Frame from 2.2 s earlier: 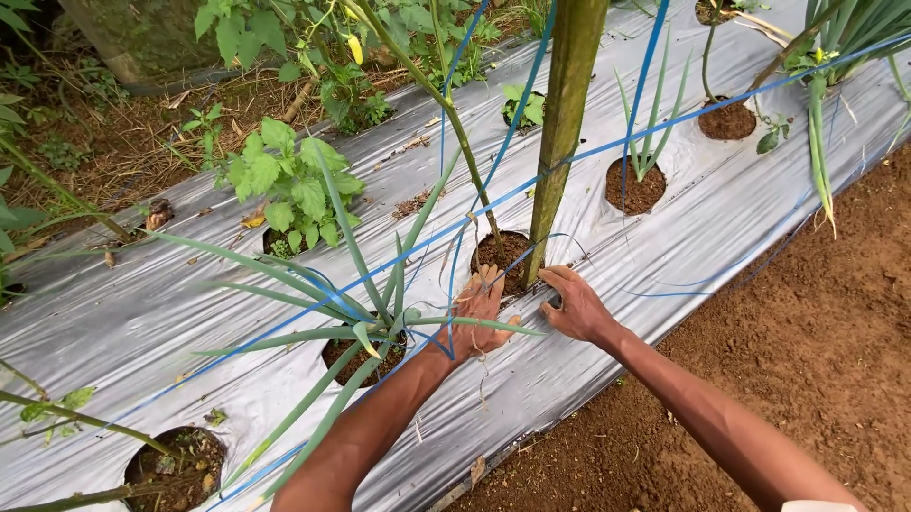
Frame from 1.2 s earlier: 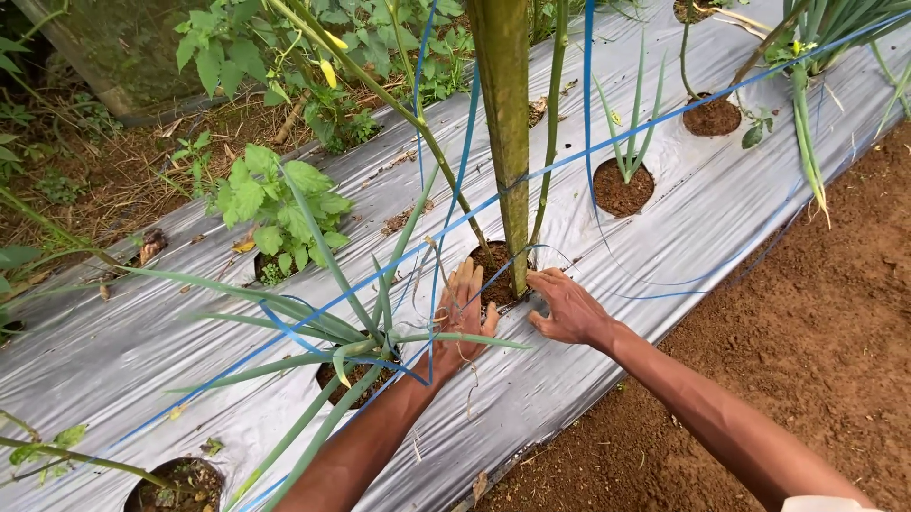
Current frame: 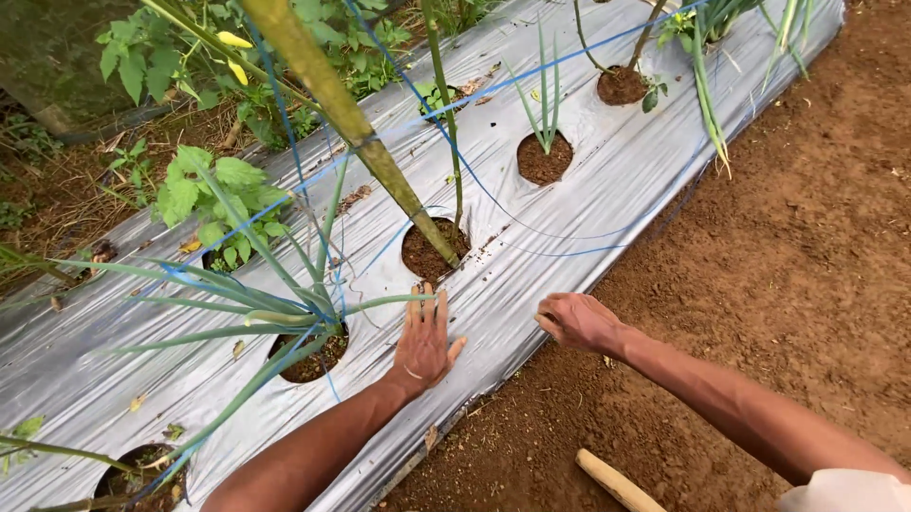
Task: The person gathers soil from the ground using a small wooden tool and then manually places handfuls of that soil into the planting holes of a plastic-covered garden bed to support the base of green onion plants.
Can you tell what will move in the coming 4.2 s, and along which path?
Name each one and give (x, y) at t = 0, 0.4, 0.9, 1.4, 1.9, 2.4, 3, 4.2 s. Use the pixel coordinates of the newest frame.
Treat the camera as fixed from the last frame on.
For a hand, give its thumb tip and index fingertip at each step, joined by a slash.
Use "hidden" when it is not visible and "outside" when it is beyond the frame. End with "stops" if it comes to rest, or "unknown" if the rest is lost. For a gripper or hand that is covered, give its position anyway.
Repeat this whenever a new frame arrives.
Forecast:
small hand hoe with wooden handle: (632, 494) (632, 494) (632, 494) (632, 494) outside (613, 451) (552, 420) (574, 449)
left hand: (469, 338)/(442, 294) (494, 357)/(489, 315) (512, 318)/(499, 287) (552, 350)/(554, 325) (516, 414)/(511, 411) (530, 428)/(526, 430) (525, 468)/(523, 432) outside/(471, 501)
right hand: (539, 329)/(544, 334) (567, 379)/(583, 388) (538, 407)/(552, 413) (540, 434)/(558, 433) (604, 502)/(606, 455) (556, 505)/(549, 479) (537, 498)/(536, 482) (562, 443)/(587, 462)

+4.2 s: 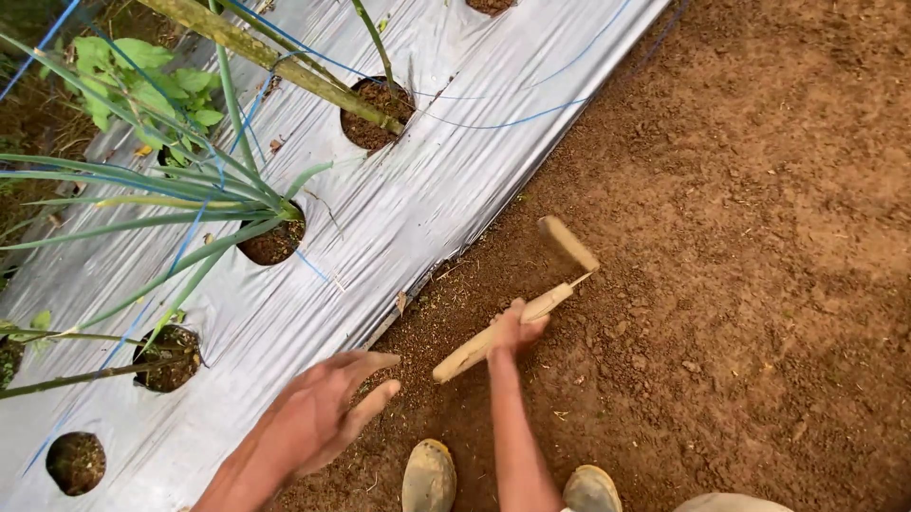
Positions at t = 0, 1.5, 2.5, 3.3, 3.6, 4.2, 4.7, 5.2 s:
small hand hoe with wooden handle: (535, 309) (504, 367) (523, 414) (578, 418) (586, 366) (547, 381) (479, 399) (448, 410)
left hand: (391, 393)/(399, 359) (426, 468)/(445, 454) (381, 509)/(408, 485) (474, 507)/(485, 487) (475, 488)/(486, 470) (432, 458)/(458, 437) (424, 476)/(434, 463) (412, 470)/(419, 457)
right hand: (519, 305)/(548, 319) (496, 336)/(491, 349) (500, 411)/(502, 421) (560, 409)/(558, 419) (577, 359)/(573, 367) (529, 376)/(529, 386) (474, 387)/(478, 395) (451, 410)/(459, 415)

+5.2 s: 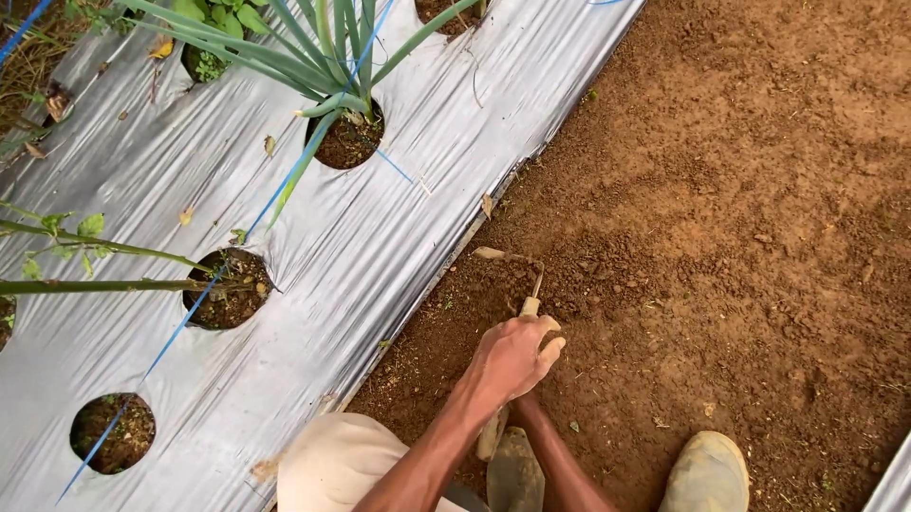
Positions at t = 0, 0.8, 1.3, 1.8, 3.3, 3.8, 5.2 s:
small hand hoe with wooden handle: (525, 319) (693, 343) (693, 343) (693, 343) hidden hidden hidden
handful of brown soil: hidden hidden (542, 268) (547, 283) (333, 134) (334, 116) (342, 113)
left hand: (558, 342)/(552, 336) (485, 288)/(465, 260) (513, 283)/(509, 258) (522, 265)/(530, 259) (318, 142)/(335, 147) (292, 120)/(318, 119) (321, 98)/(336, 109)
right hand: (540, 310)/(546, 316) (666, 285)/(678, 281) (578, 257)/(570, 246) (574, 260)/(558, 254) (345, 99)/(335, 123) (339, 84)/(338, 107) (365, 113)/(380, 120)

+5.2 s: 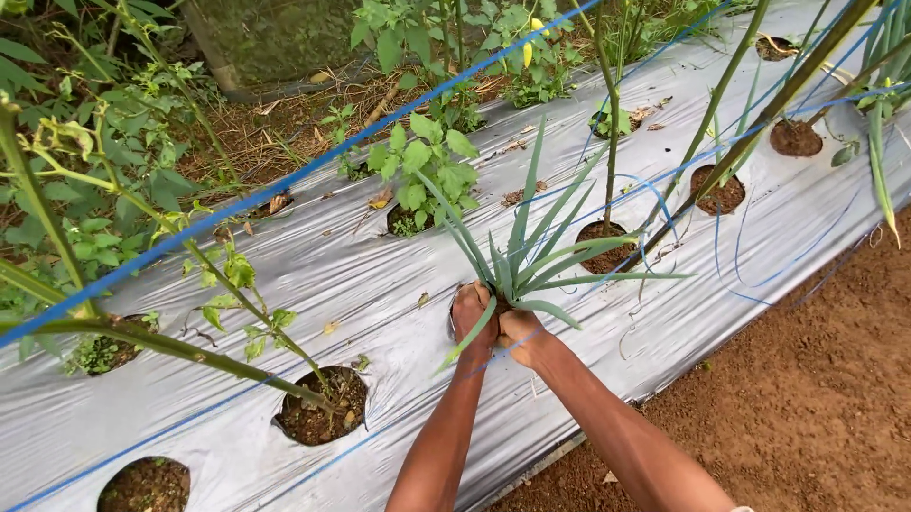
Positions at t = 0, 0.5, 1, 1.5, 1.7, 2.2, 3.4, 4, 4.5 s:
left hand: (478, 286)/(483, 297) (472, 304)/(474, 293) (505, 327)/(497, 310) (516, 342)/(512, 338) (515, 350)/(514, 340) (503, 341)/(494, 337) (516, 360)/(504, 348) (512, 349)/(510, 310) (517, 363)/(511, 314)
right hand: (501, 306)/(506, 312) (512, 318)/(517, 310) (523, 319)/(522, 308) (524, 339)/(528, 324) (525, 329)/(524, 319) (525, 331)/(512, 312) (518, 318)/(518, 316) (516, 348)/(519, 337) (522, 354)/(523, 338)

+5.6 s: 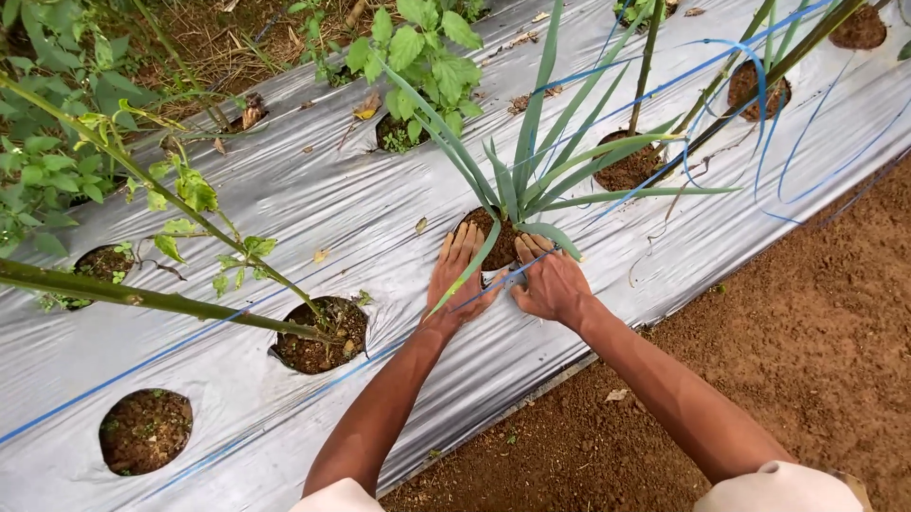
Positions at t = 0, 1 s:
left hand: (508, 274)/(485, 232) (519, 246)/(491, 209)
right hand: (520, 290)/(520, 253) (517, 269)/(525, 232)

